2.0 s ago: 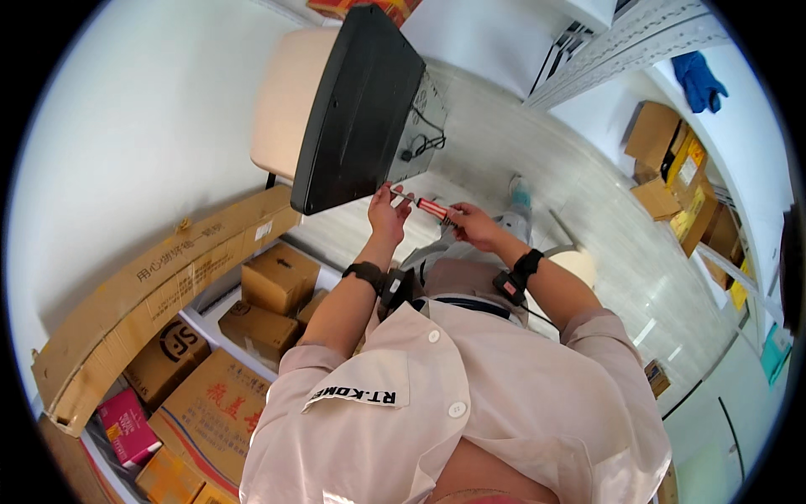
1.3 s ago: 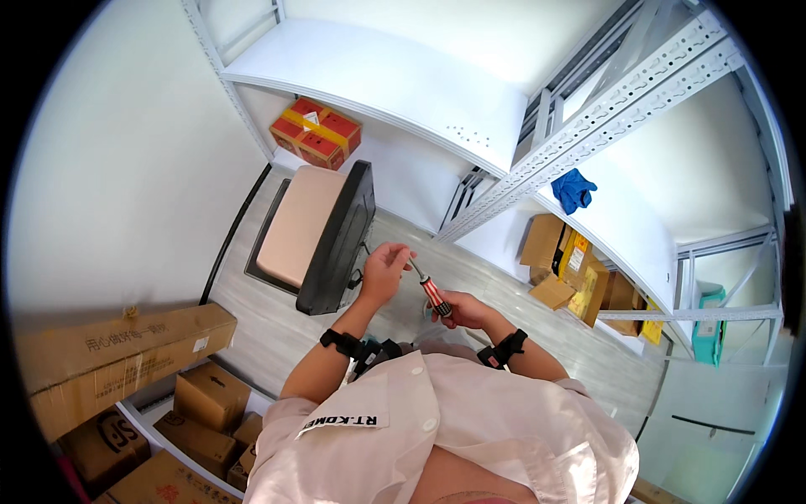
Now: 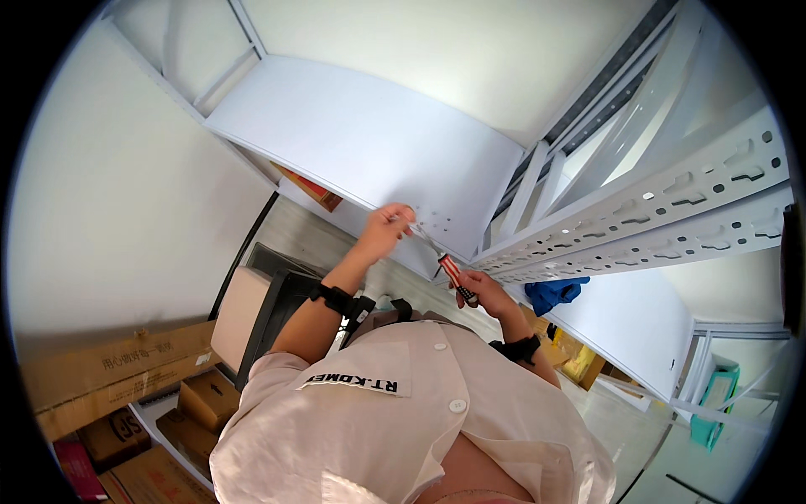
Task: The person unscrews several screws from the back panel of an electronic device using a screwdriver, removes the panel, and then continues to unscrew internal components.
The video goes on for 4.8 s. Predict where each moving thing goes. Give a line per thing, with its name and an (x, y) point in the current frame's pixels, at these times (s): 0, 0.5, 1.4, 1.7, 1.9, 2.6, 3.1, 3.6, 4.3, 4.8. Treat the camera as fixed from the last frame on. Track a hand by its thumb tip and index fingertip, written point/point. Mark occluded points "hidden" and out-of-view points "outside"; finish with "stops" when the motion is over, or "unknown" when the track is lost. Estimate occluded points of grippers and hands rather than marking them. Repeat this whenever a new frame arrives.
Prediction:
screwdriver with stars-and-stripes handle: (450, 267) (458, 278) (464, 285) (465, 289) (467, 289) (421, 286) (385, 324) (321, 368) (294, 359) (291, 359)
black plastic back panel: (285, 306) (285, 306) (285, 306) (285, 306) (285, 306) (285, 306) (285, 306) (285, 306) (289, 326) (291, 329)
left hand: (409, 212)/(411, 214) (403, 221)/(401, 218) (406, 218)/(403, 211) (404, 222)/(401, 214) (396, 228)/(393, 220) (309, 321)/(305, 316) (254, 377)/(236, 379) (249, 376)/(240, 373) stops
right hand: (460, 275)/(453, 289) (472, 285)/(463, 299) (477, 292)/(467, 306) (478, 296)/(468, 310) (479, 298)/(470, 311) (412, 311)/(408, 301) (364, 336)/(364, 339) (312, 374)/(289, 361) (281, 365)/(262, 352) (281, 364)/(258, 348)

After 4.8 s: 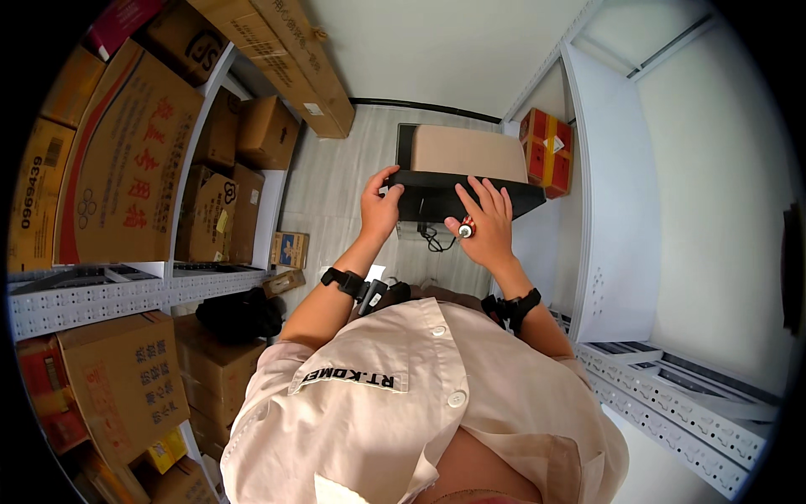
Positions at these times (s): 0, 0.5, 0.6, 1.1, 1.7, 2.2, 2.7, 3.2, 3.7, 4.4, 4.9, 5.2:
screwdriver with stars-and-stripes handle: (466, 229) (463, 232) (462, 234) (462, 236) (462, 234) (462, 235) (460, 234) (459, 235) (458, 234) (487, 221) (493, 222) (495, 229)
black plastic back panel: (441, 202) (441, 202) (441, 202) (442, 202) (441, 202) (442, 204) (440, 205) (442, 204) (441, 206) (452, 211) (453, 215) (455, 220)
left hand: (399, 186)/(396, 167) (396, 189)/(395, 166) (397, 192)/(396, 168) (402, 186)/(396, 167) (400, 186)/(395, 167) (400, 188)/(397, 168) (399, 190)/(395, 169) (400, 189)/(395, 168) (404, 189)/(395, 167) (405, 200)/(396, 168) stops
right hand: (451, 219)/(460, 188) (451, 221)/(457, 189) (452, 221)/(457, 190) (451, 225)/(456, 204) (452, 223)/(457, 208) (452, 224)/(458, 210) (450, 222)/(455, 194) (455, 223)/(454, 192) (453, 222)/(454, 195) (494, 209)/(502, 200) (499, 214)/(506, 206) (503, 225)/(504, 214)

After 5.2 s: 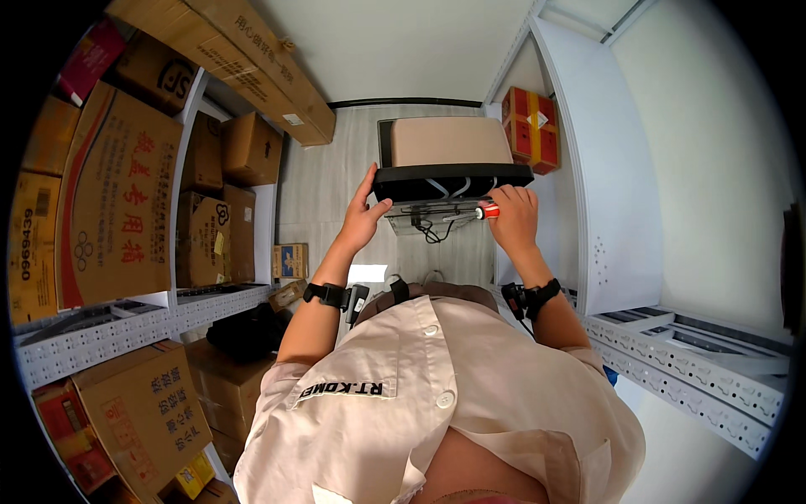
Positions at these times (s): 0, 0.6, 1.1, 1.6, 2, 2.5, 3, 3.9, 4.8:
screwdriver with stars-and-stripes handle: (486, 212) (486, 235) (497, 258) (519, 340) (556, 404) (594, 384) (596, 339) (606, 293) (554, 308)
black plastic back panel: (447, 209) (451, 220) (447, 236) (460, 280) (504, 315) (591, 275) (613, 173) (609, 174) (616, 170)
left hand: (390, 201)/(375, 163) (385, 210)/(374, 163) (384, 208)/(377, 163) (353, 189)/(351, 176) (429, 204)/(447, 213) (517, 287)/(544, 252) (588, 204)/(591, 186) (585, 185)/(573, 172) (507, 186)/(507, 173)
right hand: (494, 207)/(492, 196) (496, 230)/(491, 222) (504, 250)/(501, 243) (521, 319)/(527, 314) (567, 369)/(574, 373) (607, 359)/(622, 350) (598, 317)/(602, 314) (603, 280)/(610, 277) (545, 312)/(544, 299)

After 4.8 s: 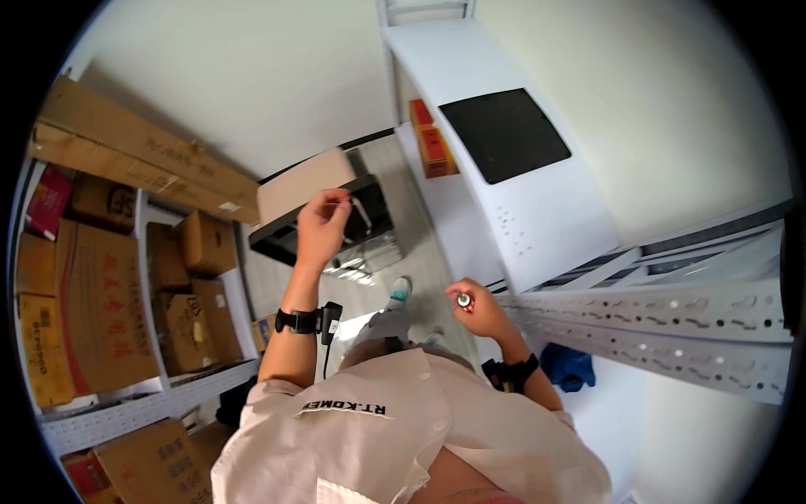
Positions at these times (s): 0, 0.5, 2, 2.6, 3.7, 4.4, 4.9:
screwdriver with stars-and-stripes handle: (465, 301) (387, 318) hidden hidden (388, 277) (411, 262) (391, 233)
left hand: (348, 205)/(347, 194) (263, 242)/(262, 230) (262, 253)/(242, 254) (263, 250)/(248, 250) (279, 229)/(271, 226) (274, 227)/(265, 222) (275, 228)/(248, 221)
right hand: (455, 308)/(450, 296) (388, 335)/(390, 333) (372, 386)/(376, 386) (380, 382)/(385, 382) (393, 289)/(395, 281) (397, 264)/(401, 261) (374, 233)/(383, 223)

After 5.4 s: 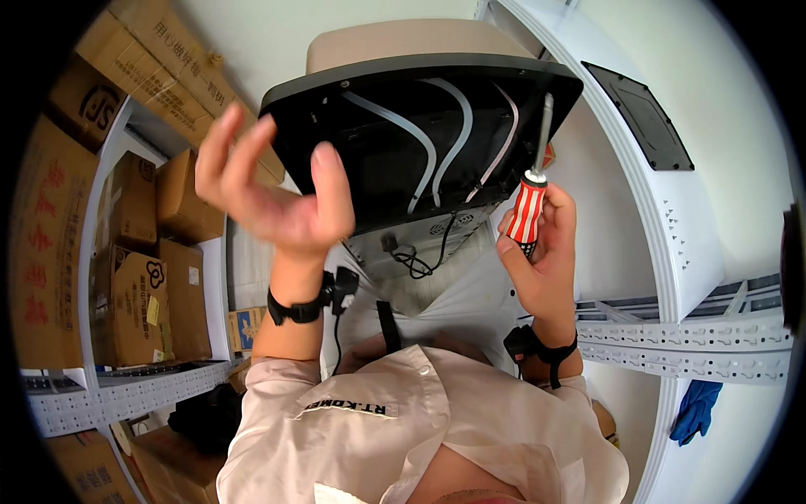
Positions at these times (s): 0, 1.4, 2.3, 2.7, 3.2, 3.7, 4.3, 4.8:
screwdriver with stars-and-stripes handle: (530, 202) (573, 160) (573, 162) (572, 148) (571, 145) (565, 154) (565, 158) (572, 158)
left hand: (320, 142)/(265, 118) (563, 133)/(560, 136) (560, 134)/(558, 133) (553, 119)/(556, 124) (547, 119)/(559, 124) (549, 124)/(560, 125) (557, 128)/(571, 133) (558, 141)/(569, 123)
right hand: (504, 238)/(530, 183) (562, 201)/(611, 195) (558, 199)/(612, 195) (565, 191)/(618, 169) (573, 186)/(607, 162) (560, 207)/(576, 177) (561, 211)/(591, 182) (573, 198)/(614, 183)

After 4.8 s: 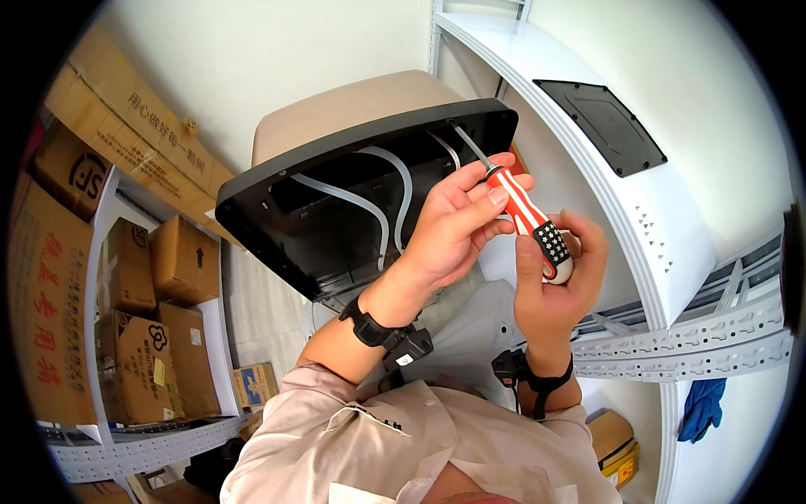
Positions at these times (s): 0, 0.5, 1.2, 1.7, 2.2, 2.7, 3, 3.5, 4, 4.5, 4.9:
left hand: (496, 186)/(511, 159) (495, 183)/(508, 164) (512, 180)/(524, 173) (516, 189)/(528, 160) (526, 199)/(521, 163) (523, 211)/(518, 158) (482, 164)/(462, 131) (464, 157)/(451, 131) (466, 145)/(451, 131) (435, 128)/(456, 133) (445, 124)/(459, 130)
right hand: (519, 241)/(562, 215) (514, 243)/(562, 219) (517, 239)/(547, 219) (533, 231)/(564, 217) (523, 242)/(565, 224) (524, 239)/(561, 215) (527, 238)/(553, 224) (538, 239)/(560, 212) (526, 241)/(551, 215) (535, 247)/(548, 217) (538, 246)/(538, 230)

